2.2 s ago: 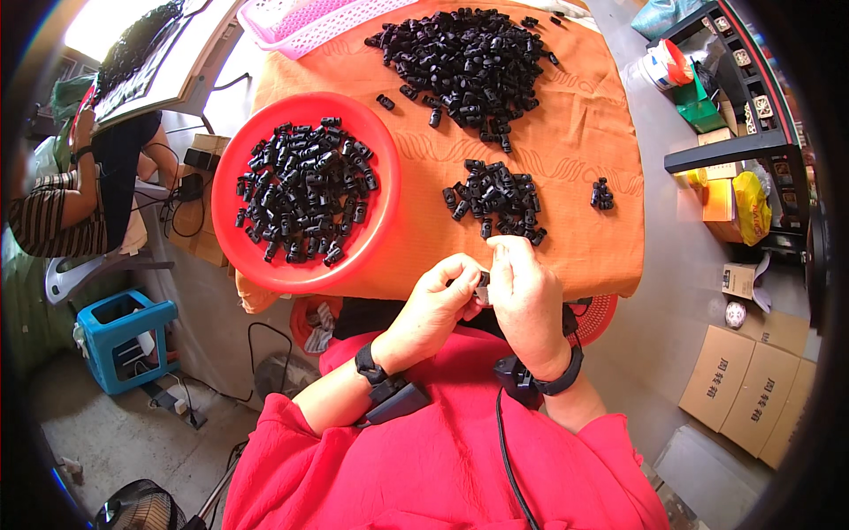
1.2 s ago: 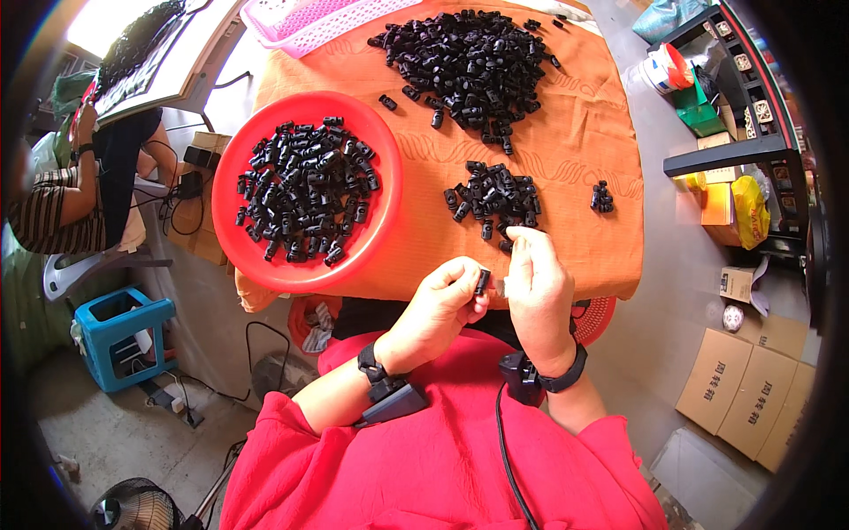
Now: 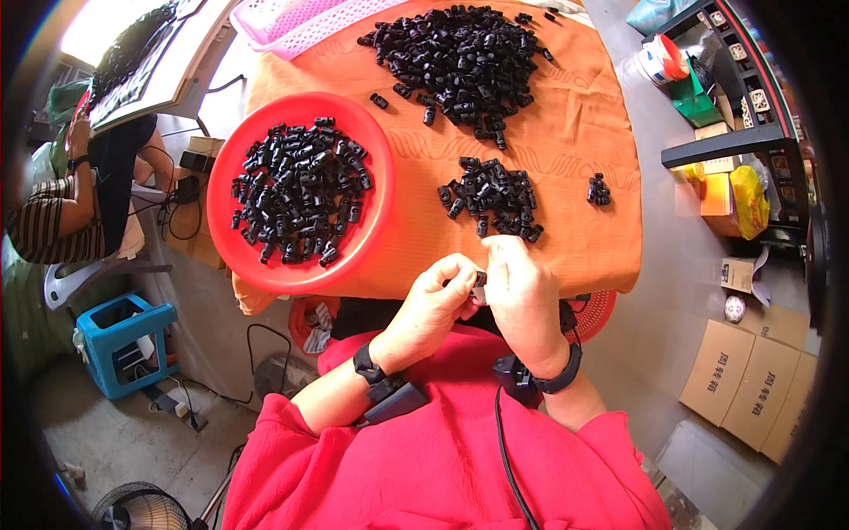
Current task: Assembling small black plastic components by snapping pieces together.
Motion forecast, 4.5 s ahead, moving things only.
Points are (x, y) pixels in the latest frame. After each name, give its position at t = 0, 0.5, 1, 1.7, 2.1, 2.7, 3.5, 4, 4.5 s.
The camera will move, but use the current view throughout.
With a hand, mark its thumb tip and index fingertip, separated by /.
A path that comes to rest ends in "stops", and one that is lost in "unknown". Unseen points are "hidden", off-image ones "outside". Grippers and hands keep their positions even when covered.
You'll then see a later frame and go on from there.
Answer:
small black plastic component: (480, 280) (480, 280) (481, 280) (479, 278) (478, 275) (475, 279) (468, 260) hidden hidden
small metal blade tool: (480, 294) (480, 296) (480, 296) (478, 293) (479, 288) (493, 304) (513, 293) stops
left hand: (470, 269)/(476, 282) (470, 269)/(476, 283) (470, 271)/(476, 282) (470, 272)/(475, 281) (469, 268)/(477, 276) (471, 267)/(479, 281) (464, 247)/(472, 263) (311, 173)/(281, 146) (337, 178)/(332, 169)
right hand: (494, 259)/(492, 243) (494, 262)/(492, 246) (495, 263)/(492, 244) (494, 262)/(493, 242) (496, 259)/(495, 236) (498, 260)/(491, 247) (515, 249)/(513, 258) stops

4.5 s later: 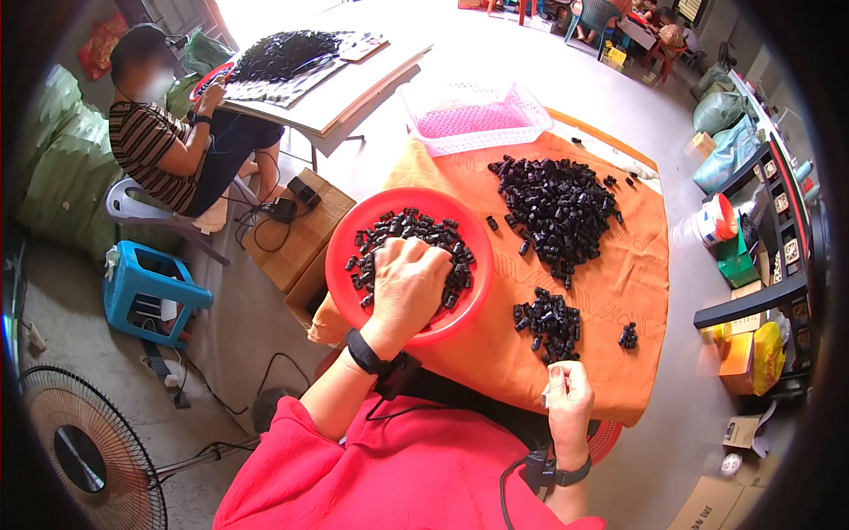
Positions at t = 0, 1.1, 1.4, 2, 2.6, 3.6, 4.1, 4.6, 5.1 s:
small black plastic component: hidden hidden hidden (512, 343) (520, 380) (516, 402) (506, 405) (506, 418) (509, 415)
small metal blade tool: (545, 396) (548, 408) (548, 403) (548, 404) (542, 408) (534, 427) (519, 436) stops
left hand: (447, 269)/(446, 261) (535, 333)/(544, 309) (519, 341)/(531, 317) (509, 346)/(513, 333) (514, 375)/(512, 373) (499, 399)/(514, 394) (499, 394)/(503, 400) (503, 409)/(502, 414) (508, 403)/(513, 416)
right hand: (553, 368)/(551, 375) (558, 379)/(554, 386) (560, 376)/(556, 383) (561, 377)/(555, 384) (510, 410)/(542, 365) (518, 412)/(529, 403) (503, 420)/(518, 409) (513, 416)/(516, 407) (498, 424)/(518, 410)

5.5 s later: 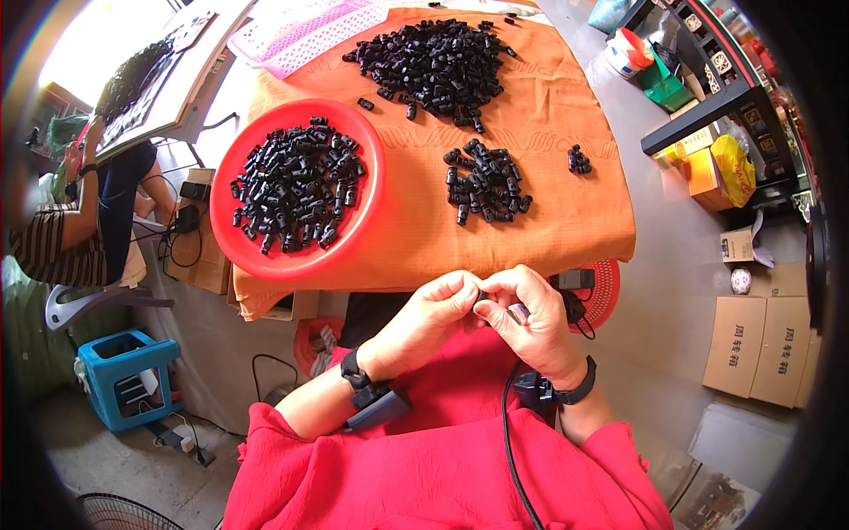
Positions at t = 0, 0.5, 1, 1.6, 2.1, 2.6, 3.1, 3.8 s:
small metal blade tool: (517, 314) (521, 310) (504, 295) (484, 308) stops
right hand: (477, 311)/(488, 290) (482, 306)/(489, 294) (505, 289)/(503, 276) (497, 279)/(499, 247) (497, 280)/(497, 247) (495, 284)/(497, 255) stops

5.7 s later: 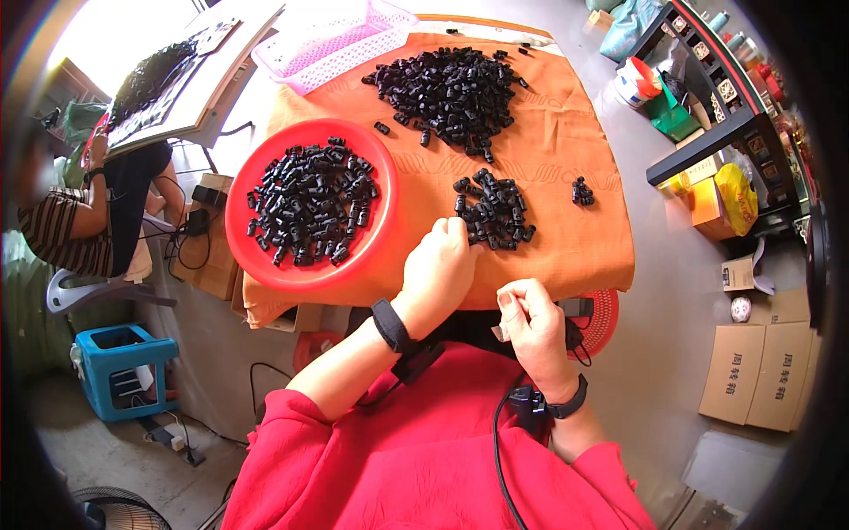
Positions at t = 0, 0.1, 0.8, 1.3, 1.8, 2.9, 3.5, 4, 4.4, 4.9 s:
small black plastic component: (468, 238) (472, 243) (491, 302) (493, 308) (488, 316) (489, 309) (489, 310) (488, 313) (486, 307) (481, 295)
small metal blade tool: (500, 331) (502, 331) (502, 351) (500, 358) (501, 361) (495, 359) (493, 360) (495, 361) (502, 348) (500, 321)
left hand: (480, 246)/(459, 238) (473, 251)/(455, 244) (483, 300)/(483, 304) (480, 298)/(489, 312) (480, 305)/(487, 313) (478, 298)/(489, 311) (478, 300)/(498, 315) (477, 298)/(487, 311) (479, 294)/(482, 311) (477, 280)/(482, 303)
right hand: (501, 297)/(504, 299) (503, 297)/(506, 299) (490, 323)/(500, 289) (489, 330)/(499, 292) (487, 332)/(496, 299) (484, 327)/(495, 294) (485, 327)/(496, 295) (483, 333)/(493, 296) (483, 322)/(493, 294) (490, 280)/(489, 282)

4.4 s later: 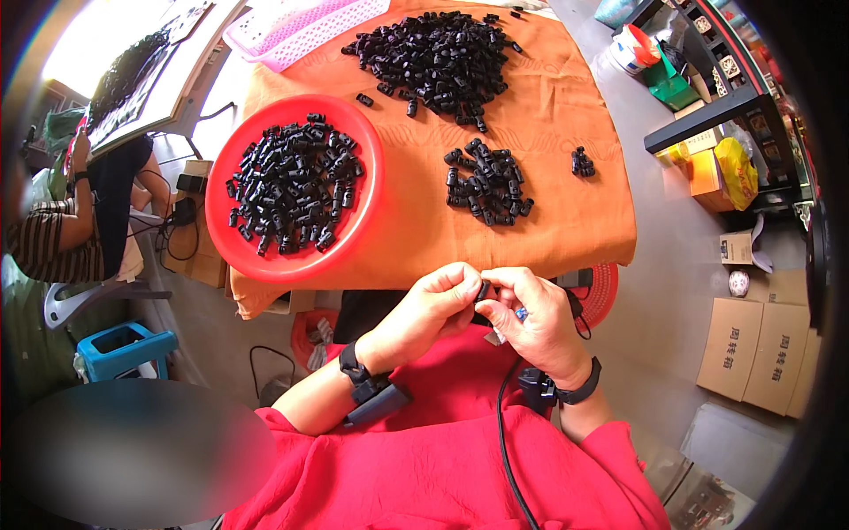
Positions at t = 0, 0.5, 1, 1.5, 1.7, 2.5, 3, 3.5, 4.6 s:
small black plastic component: (482, 290) (476, 279) (468, 256) stops
small metal blade tool: (500, 334) (498, 305) (477, 273) (473, 272) (473, 272) (478, 275) (469, 275) stops
left hand: (475, 276)/(478, 293) (471, 261)/(478, 284) (458, 243)/(472, 262) (459, 251)/(467, 267) (458, 251)/(467, 267) (454, 249)/(464, 265) (455, 253)/(463, 270) stops
right hand: (480, 305)/(489, 277) (485, 261)/(484, 263) (481, 235)/(479, 218) (480, 231)/(479, 219) (479, 231)/(479, 220) (488, 236)/(484, 224) (479, 236)/(479, 226) (478, 238)/(473, 230) (478, 241)/(473, 233)

